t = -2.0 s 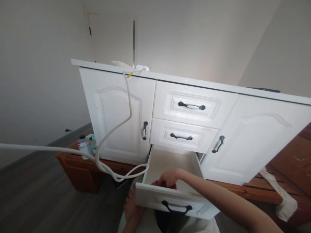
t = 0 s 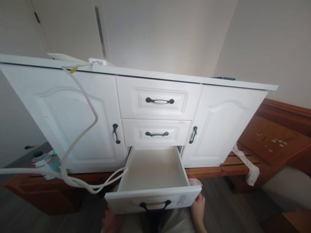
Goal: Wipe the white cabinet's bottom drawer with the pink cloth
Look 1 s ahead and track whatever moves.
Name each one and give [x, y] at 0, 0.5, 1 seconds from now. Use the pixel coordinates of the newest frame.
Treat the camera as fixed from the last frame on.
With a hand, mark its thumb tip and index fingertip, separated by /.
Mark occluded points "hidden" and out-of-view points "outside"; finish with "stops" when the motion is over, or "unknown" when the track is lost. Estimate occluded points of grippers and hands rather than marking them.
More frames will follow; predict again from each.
pink cloth: [194, 181] [192, 180] [192, 191]
white drawer with black handle: [154, 184] [154, 184] [154, 178]
left hand: [118, 206]/[112, 205] [144, 216]/[150, 222] [149, 196]/[153, 198]

